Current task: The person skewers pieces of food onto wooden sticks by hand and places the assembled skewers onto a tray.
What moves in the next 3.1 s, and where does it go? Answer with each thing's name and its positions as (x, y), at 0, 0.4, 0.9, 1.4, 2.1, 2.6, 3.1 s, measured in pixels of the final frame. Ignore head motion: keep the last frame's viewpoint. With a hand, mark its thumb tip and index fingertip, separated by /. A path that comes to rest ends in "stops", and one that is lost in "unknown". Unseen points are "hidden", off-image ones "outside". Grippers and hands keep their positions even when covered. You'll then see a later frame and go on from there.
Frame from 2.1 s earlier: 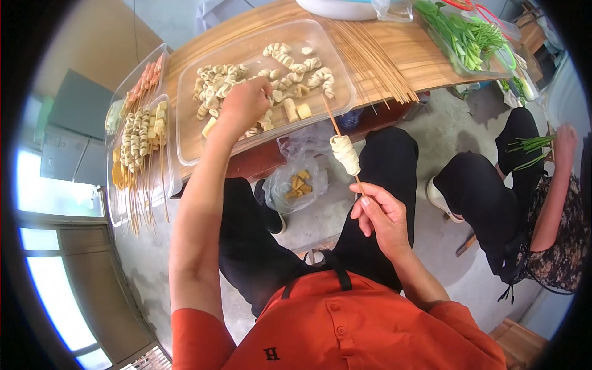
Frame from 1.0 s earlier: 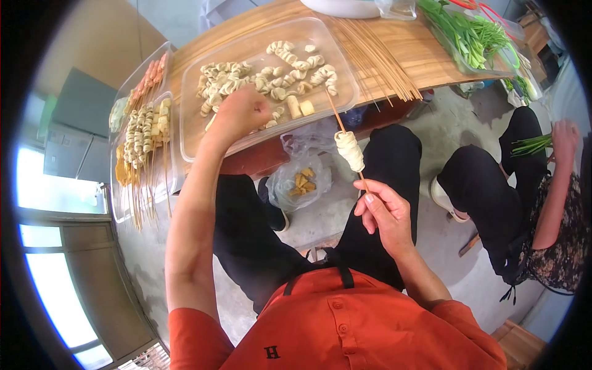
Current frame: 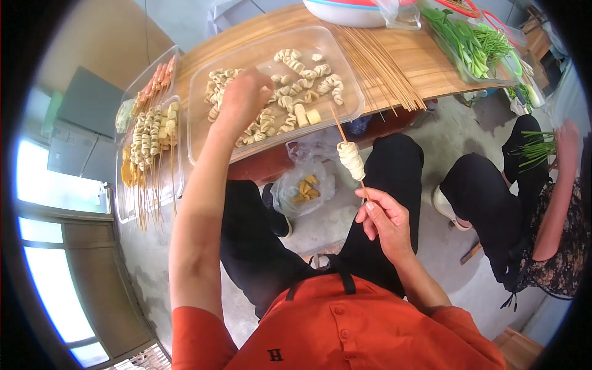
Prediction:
wooden skewer with spiral gluten: (352, 160) (353, 157) (346, 159) hidden hidden hidden (332, 165)
spiral gluten piece: hidden hidden hidden hidden hidden (225, 101) (226, 113)
left hand: (268, 92)/(269, 83) (261, 74)/(261, 73) (246, 63)/(246, 58) (234, 126)/(234, 116) (239, 118)/(237, 113) (217, 97)/(218, 92) (215, 100)/(224, 97)

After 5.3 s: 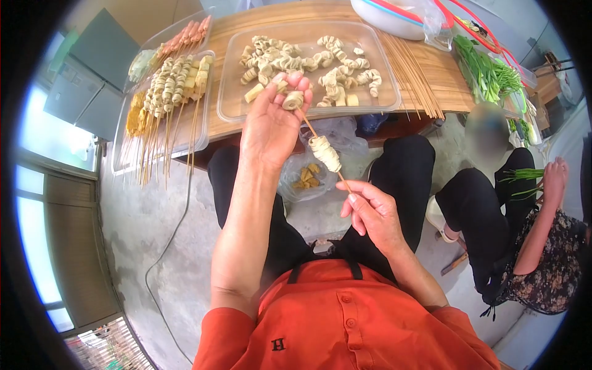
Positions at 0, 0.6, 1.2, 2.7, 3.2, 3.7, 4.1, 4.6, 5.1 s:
wooden skewer with spiral gluten: (325, 154) (325, 160) (326, 161) (332, 162) (333, 163) (335, 164) (338, 166) (337, 165) (333, 159)
spiral gluten piece: (290, 95) (286, 99) (293, 103) (303, 108) (306, 108) (310, 111) (314, 114) (317, 118) (320, 123)
left hand: (272, 84)/(284, 77) (267, 88)/(277, 81) (276, 90)/(286, 81) (288, 99)/(302, 90) (292, 101)/(305, 94) (293, 104)/(310, 97) (301, 109)/(314, 102) (303, 113)/(318, 107) (307, 116)/(323, 112)
right hand: (353, 197)/(339, 187) (352, 203)/(339, 194) (352, 204)/(337, 196) (358, 205)/(344, 196) (359, 206)/(345, 196) (360, 207)/(346, 199) (363, 208)/(349, 199) (362, 208)/(348, 198) (359, 204)/(345, 196)

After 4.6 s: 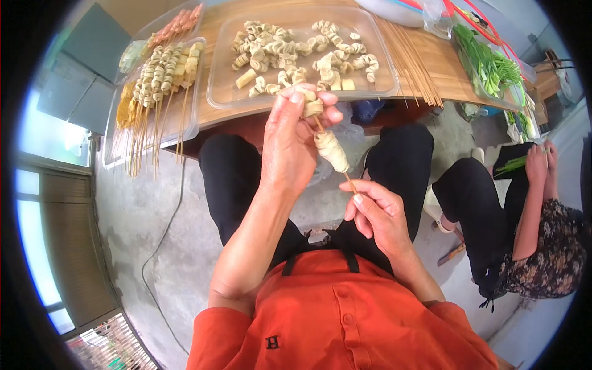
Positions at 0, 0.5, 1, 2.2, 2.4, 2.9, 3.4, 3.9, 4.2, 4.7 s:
wooden skewer with spiral gluten: (332, 152) (328, 145) (324, 129) (282, 115) (282, 117) (282, 120) (282, 124) stops
spiral gluten piece: (310, 101) (313, 106) (309, 95) (260, 80) (256, 82) (254, 86) (257, 83) (251, 84) stops
left hand: (295, 96)/(311, 89) (299, 99)/(317, 95) (286, 102)/(312, 89) (272, 111)/(283, 86) (278, 120)/(286, 92) (245, 106)/(270, 89) (254, 104)/(275, 89) (246, 96)/(260, 86) (249, 100)/(269, 86) (247, 97)/(262, 80)
right hand: (358, 197)/(343, 186) (355, 192)/(341, 184) (349, 179)/(333, 168) (316, 184)/(303, 174) unknown

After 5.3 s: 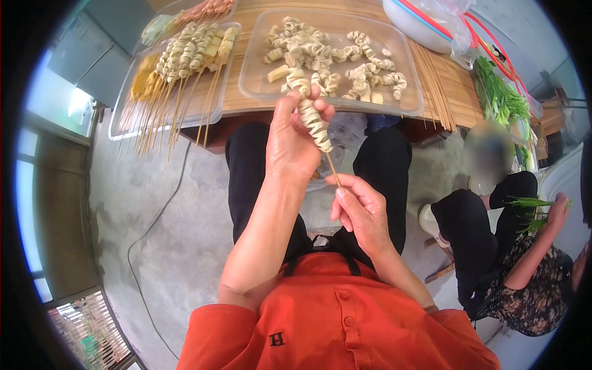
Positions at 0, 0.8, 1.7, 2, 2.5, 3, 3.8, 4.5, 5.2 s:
spiral gluten piece: (298, 82) (296, 91) (288, 89) (293, 86) (289, 89) (287, 88) (292, 89) (297, 88) (296, 94)
left hand: (297, 93)/(306, 88) (284, 85)/(288, 77) (275, 76)/(268, 67) (290, 94)/(292, 78) (285, 90)/(287, 73) (272, 85)/(274, 67) (284, 92)/(292, 77) (301, 110)/(309, 94) (296, 108)/(300, 91)

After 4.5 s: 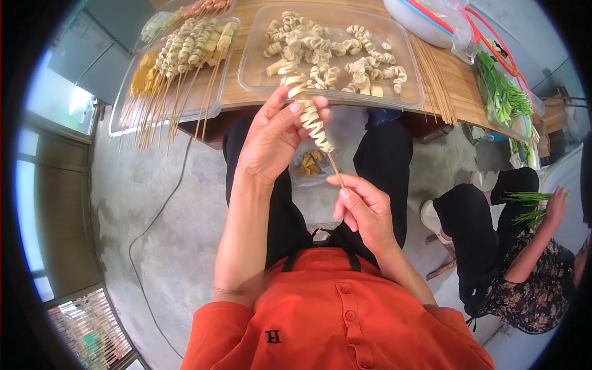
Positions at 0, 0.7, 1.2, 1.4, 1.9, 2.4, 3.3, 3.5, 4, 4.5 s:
spiral gluten piece: (294, 80) (293, 86) (294, 85) (295, 81) (304, 75) (304, 72) (296, 84) stops
left hand: (298, 101)/(307, 86) (293, 100)/(297, 83) (295, 103)/(299, 82) (303, 109)/(309, 88) (327, 137)/(329, 106) (336, 146)/(334, 113) (281, 75)/(294, 72) (276, 72)/(292, 73) (280, 75)/(294, 74) (281, 75)/(287, 69)

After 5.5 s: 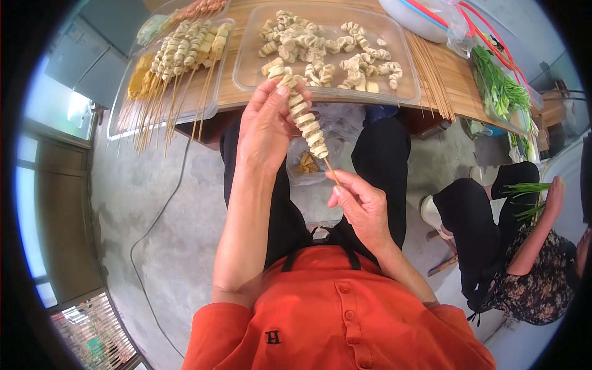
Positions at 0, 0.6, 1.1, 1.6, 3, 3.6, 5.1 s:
wooden skewer with spiral gluten: (308, 125) (310, 125) (321, 109) (338, 73) hidden hidden hidden
spiral gluten piece: (288, 85) (291, 86) (307, 71) (336, 35) hidden hidden hidden
left hand: (280, 88)/(284, 78) (291, 96)/(290, 83) (303, 113)/(304, 103) (346, 183)/(348, 175) (127, 111)/(122, 97) (274, 113)/(271, 85) (342, 155)/(348, 146)
right hand: (336, 192)/(330, 174) (338, 191)/(330, 175) (346, 181)/(337, 166) (347, 149)/(333, 136) (576, 219)/(259, 340) outside (447, 132)/(437, 145)

